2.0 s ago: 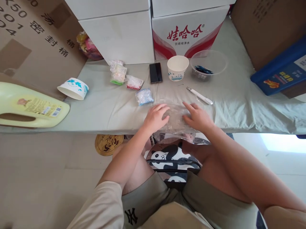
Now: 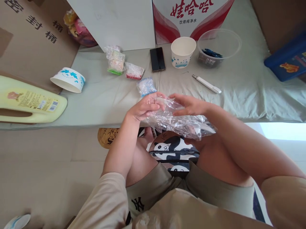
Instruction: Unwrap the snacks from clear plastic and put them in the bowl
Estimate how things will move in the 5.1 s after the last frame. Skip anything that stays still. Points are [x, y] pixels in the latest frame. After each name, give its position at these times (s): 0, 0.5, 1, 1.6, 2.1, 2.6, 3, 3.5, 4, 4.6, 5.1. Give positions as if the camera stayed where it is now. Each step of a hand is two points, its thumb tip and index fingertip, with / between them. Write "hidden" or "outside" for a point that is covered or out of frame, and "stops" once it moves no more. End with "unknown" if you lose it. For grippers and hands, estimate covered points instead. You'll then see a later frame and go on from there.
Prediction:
clear plastic wrap sheet: [177, 119] [172, 94] [173, 109] [181, 100] [178, 99] [174, 95] [173, 93] [189, 32] hidden hidden hidden
blue snack packet: [147, 87] [147, 87] [147, 87] [147, 87] [147, 87] [147, 87] [147, 87] [147, 87] [147, 87] [157, 85] [164, 90]
clear plastic wrap sheet: [146, 86] [146, 86] [146, 86] [146, 86] [146, 86] [146, 86] [146, 86] [146, 86] [146, 86] [156, 86] [164, 89]
left hand: [160, 103]/[163, 98] [169, 96]/[172, 94] [162, 92]/[162, 99] [174, 95]/[174, 92] [163, 90]/[164, 93] [164, 96]/[163, 95] [173, 94]/[175, 98] [163, 87]/[164, 92] [143, 80]/[145, 83] [130, 77]/[133, 82] [162, 84]/[162, 79]
right hand: [172, 116]/[170, 106] [173, 93]/[173, 96] [186, 95]/[183, 100] [186, 94]/[185, 93] [195, 88]/[189, 96] [182, 95]/[187, 94] [173, 98]/[178, 93] [188, 45]/[192, 39] unknown

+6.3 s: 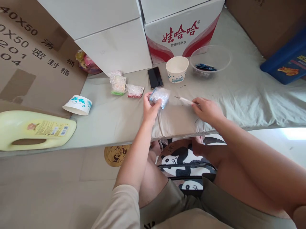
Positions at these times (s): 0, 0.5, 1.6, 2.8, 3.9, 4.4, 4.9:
blue snack packet: [160, 97] [173, 111] [172, 107] [213, 60] [211, 58] stops
clear plastic wrap sheet: [160, 97] [173, 111] [163, 108] [175, 117] [176, 118] [170, 118] [168, 119]
left hand: [161, 98]/[153, 94] [166, 108]/[165, 108] [153, 112]/[152, 113] [157, 101]/[155, 103] [163, 116]/[164, 105] [153, 121]/[153, 110] [148, 113]/[147, 114]
right hand: [193, 105]/[191, 105] [180, 113]/[177, 103] [183, 117]/[181, 116] [203, 71]/[209, 52] [188, 115]/[184, 103] [190, 116]/[183, 112] [186, 114]/[185, 113]

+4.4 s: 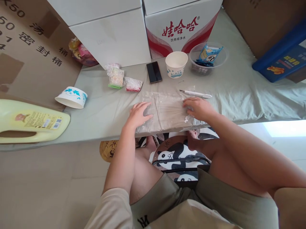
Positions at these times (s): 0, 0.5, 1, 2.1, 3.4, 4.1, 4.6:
clear plastic wrap sheet: [168, 112] [166, 113] [170, 109] [169, 112] [163, 113] [167, 115] [163, 105]
left hand: [152, 115]/[152, 104] [148, 105]/[146, 106] [145, 94]/[142, 98] [160, 99]/[164, 99] [153, 103]/[154, 95] [163, 113]/[166, 107] [150, 100]/[155, 102]
right hand: [188, 109]/[182, 107] [184, 107]/[183, 107] [189, 99]/[189, 98] [165, 112]/[170, 111] [167, 107]/[171, 93] [169, 102]/[174, 105] [173, 90]/[178, 96]

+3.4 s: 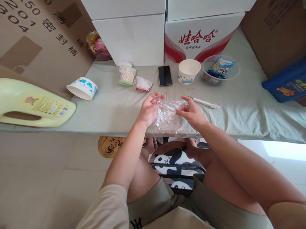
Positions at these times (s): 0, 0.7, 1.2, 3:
clear plastic wrap sheet: [170, 116] [173, 119] [173, 109] hidden
left hand: [163, 106]/[164, 98] [171, 116]/[174, 111] [160, 102]/[164, 104] [173, 100]/[173, 102]
right hand: [175, 112]/[180, 98] [178, 107]/[182, 110] [185, 96]/[188, 102] unknown

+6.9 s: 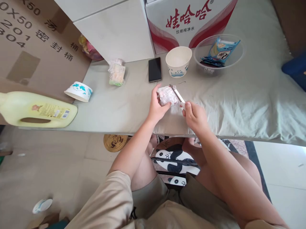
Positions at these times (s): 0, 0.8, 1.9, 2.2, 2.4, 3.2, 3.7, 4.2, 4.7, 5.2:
red and white snack packet: [168, 95] [173, 100] [171, 104] [167, 104] [169, 106] [169, 106] [169, 106] [164, 105] [170, 116] [181, 113]
clear plastic wrap sheet: [168, 95] [173, 99] [162, 102] [163, 105] [169, 103] [166, 119] [171, 121] [165, 117] [164, 118] [167, 118]
white utility knife: [179, 97] [196, 93] [197, 96] stops
left hand: [173, 101]/[161, 84] [176, 106]/[172, 92] [150, 95]/[149, 94] [145, 102]/[145, 92] [152, 103]/[153, 101] [146, 113]/[148, 114] [155, 116]/[157, 112] [148, 102]/[150, 105] [153, 101]/[152, 104] [155, 106]/[150, 104]
right hand: [185, 102]/[182, 113] [197, 103]/[194, 94] [184, 101]/[185, 102] [197, 105]/[195, 91] [183, 106]/[183, 92] [184, 118]/[179, 121] [184, 118]/[186, 101] [177, 120]/[171, 106] [176, 117]/[177, 105] [176, 124]/[178, 107]

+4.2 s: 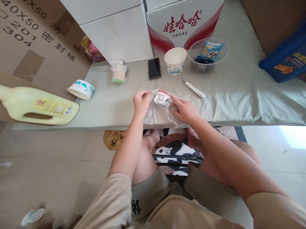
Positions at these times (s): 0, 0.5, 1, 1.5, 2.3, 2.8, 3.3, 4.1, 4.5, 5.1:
red and white snack packet: [164, 99] [170, 108] [179, 104] [189, 86] [209, 52] stops
clear plastic wrap sheet: [165, 110] [164, 111] [166, 109] [171, 102] [165, 108] [171, 106] [168, 106] [178, 126] [171, 103] [169, 93]
left hand: [150, 94]/[152, 97] [155, 93]/[153, 96] [157, 96]/[152, 95] [158, 91]/[155, 90] [149, 93]/[150, 91] [158, 107]/[160, 99] [147, 89]/[144, 93] [152, 78]/[158, 85] [170, 97]/[171, 96] [159, 89]/[159, 94]
right hand: [177, 109]/[170, 98] [175, 106]/[175, 96] [176, 112]/[177, 98] unknown

